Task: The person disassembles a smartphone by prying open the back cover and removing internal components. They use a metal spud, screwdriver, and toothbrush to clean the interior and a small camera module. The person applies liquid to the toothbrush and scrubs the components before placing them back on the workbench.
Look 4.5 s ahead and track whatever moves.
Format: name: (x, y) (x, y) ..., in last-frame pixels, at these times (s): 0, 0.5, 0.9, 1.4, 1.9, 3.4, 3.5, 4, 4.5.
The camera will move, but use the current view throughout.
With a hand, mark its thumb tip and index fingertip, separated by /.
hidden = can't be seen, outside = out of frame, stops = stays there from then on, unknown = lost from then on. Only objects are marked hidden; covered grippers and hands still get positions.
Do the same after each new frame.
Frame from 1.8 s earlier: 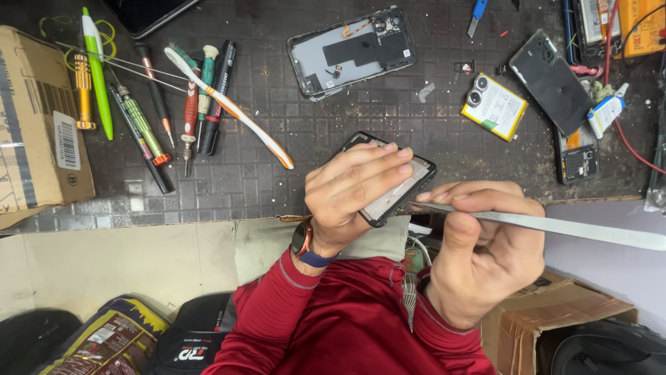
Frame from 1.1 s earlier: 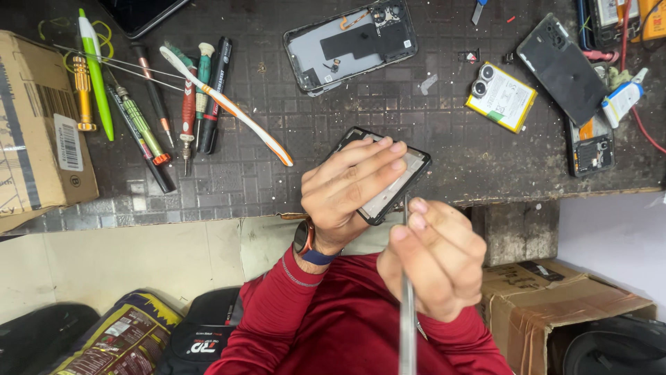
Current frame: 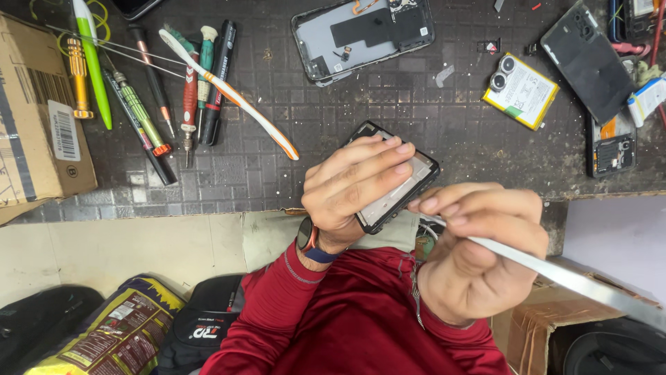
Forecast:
smartphone chassis with orange flex cable: (388, 176) (392, 177) (394, 178) (398, 175) (400, 173) (376, 198) (375, 199) (362, 246) (376, 165)
long flat metal spudger: (541, 268) (547, 250) (546, 240) (535, 290) (548, 270) (353, 102) (345, 99) (322, 69) (314, 49)
small black phone speaker cover: hidden hidden hidden hidden hidden (376, 135) (384, 142) (391, 207) (384, 124)
left hand: (400, 187)/(404, 163) (406, 187)/(409, 163) (411, 188)/(412, 165) (414, 183)/(415, 159) (412, 181)/(416, 156) (373, 181)/(358, 145) (373, 188)/(362, 150) (361, 236)/(358, 190) (411, 182)/(350, 114)
right hand: (478, 253)/(477, 213) (457, 227)/(477, 205) (451, 210)/(458, 202) (438, 207)/(450, 199) (448, 204)/(458, 200) (410, 141)/(368, 117) (383, 140)/(362, 114) (340, 101)/(347, 78) (518, 121)/(488, 102)

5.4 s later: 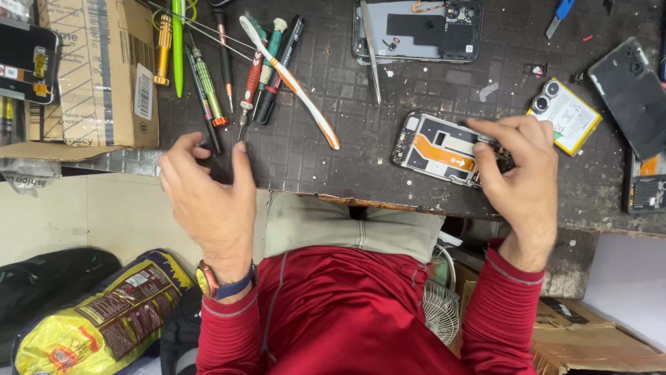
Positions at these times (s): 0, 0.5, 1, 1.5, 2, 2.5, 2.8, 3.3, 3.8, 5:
pink precision screwdriver: outside outside outside outside outside (660, 85) (639, 82) (634, 77) hidden hidden
black phone back cover: (633, 98) (633, 98) (633, 98) (633, 98) (630, 93) (628, 98) (620, 111) (623, 113) (618, 113) outside
left hand: (242, 148)/(201, 137) (214, 142)/(198, 137) (229, 151)/(177, 134) (318, 187)/(283, 173) (355, 207)/(328, 192) stops
right hand: (482, 149)/(477, 126) (502, 150)/(500, 147) (521, 164)/(522, 159) (578, 156)/(578, 144) outside (656, 91)/(664, 78) (648, 85)/(655, 76) (644, 86)/(646, 70) outside outside

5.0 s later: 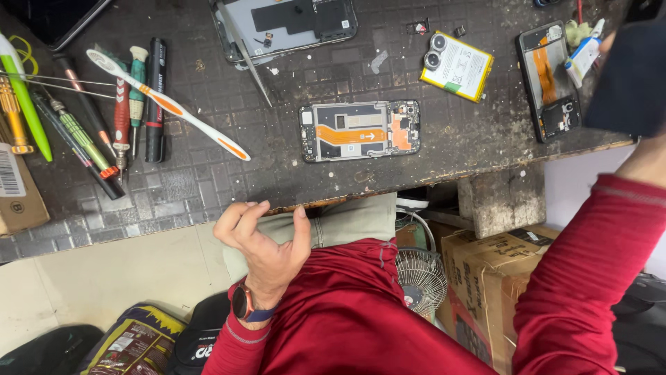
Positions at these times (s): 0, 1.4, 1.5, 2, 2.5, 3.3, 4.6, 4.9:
pink precision screwdriver: hidden (567, 115) (531, 124) (403, 130) (378, 115) (375, 114) (329, 120) (329, 124)
black phone back cover: (628, 81) (570, 69) stops
small black phone speaker cover: (307, 133) (307, 133) (307, 133) (307, 133) (307, 133) (313, 136) (320, 135) (320, 135)
left hand: (299, 209)/(260, 203) (305, 191)/(280, 173) (309, 177)/(282, 149) (321, 170)/(306, 144) (277, 145)/(256, 116) (333, 168)/(310, 126) (333, 166)/(316, 127) (332, 168)/(315, 128)
right hand: (589, 58)/(625, 51) (553, 123)/(555, 100) (516, 122)/(521, 92) (409, 135)/(426, 128) (382, 117)/(399, 107) (363, 120)/(410, 88) (349, 118)/(337, 107) (345, 120)/(346, 97)

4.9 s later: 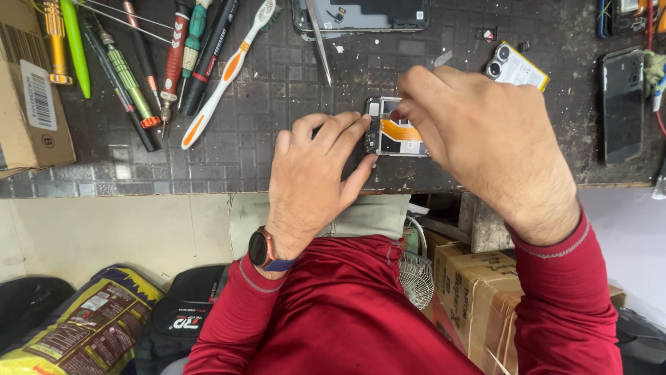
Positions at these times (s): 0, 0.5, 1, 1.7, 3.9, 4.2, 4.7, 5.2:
pink precision screwdriver: (400, 115) (399, 116) (404, 116) (407, 112) (442, 119) (443, 120) (407, 125) (400, 125)
right hand: (405, 114)/(412, 91) (410, 119)/(410, 98) (416, 122)/(406, 98) (411, 116)/(412, 97) (424, 116)/(481, 93) (424, 119)/(474, 98) (399, 123)/(419, 111) (418, 123)/(418, 110)

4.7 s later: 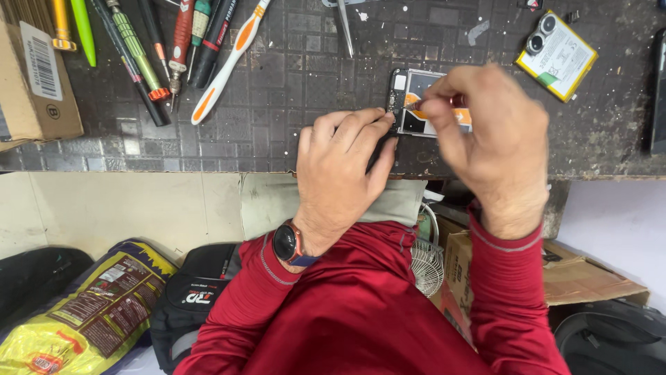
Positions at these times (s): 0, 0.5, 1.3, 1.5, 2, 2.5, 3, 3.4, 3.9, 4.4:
right hand: (426, 100)/(450, 87) (449, 100)/(450, 85) (429, 119)/(439, 103) (444, 106)/(437, 99) (444, 110)/(428, 89) (448, 100)/(449, 73) (439, 111)/(436, 85) (448, 108)/(439, 81) (450, 117)/(434, 83) (443, 112)/(452, 70)

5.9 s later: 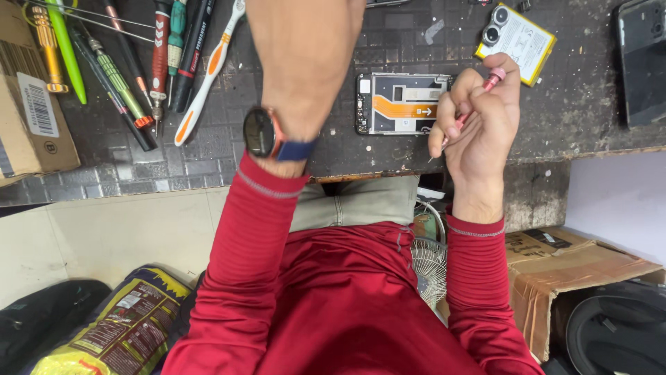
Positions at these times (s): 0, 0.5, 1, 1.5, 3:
pink precision screwdriver: (467, 114) (467, 116) (467, 117) (465, 116) (401, 57)
small black phone speaker cover: (363, 104) (363, 104) (361, 101) (361, 90) (343, 123)
right hand: (476, 88)/(487, 61) (475, 90)/(486, 68) (474, 93)/(484, 72) (470, 93)/(481, 72) (403, 63)/(396, 31)

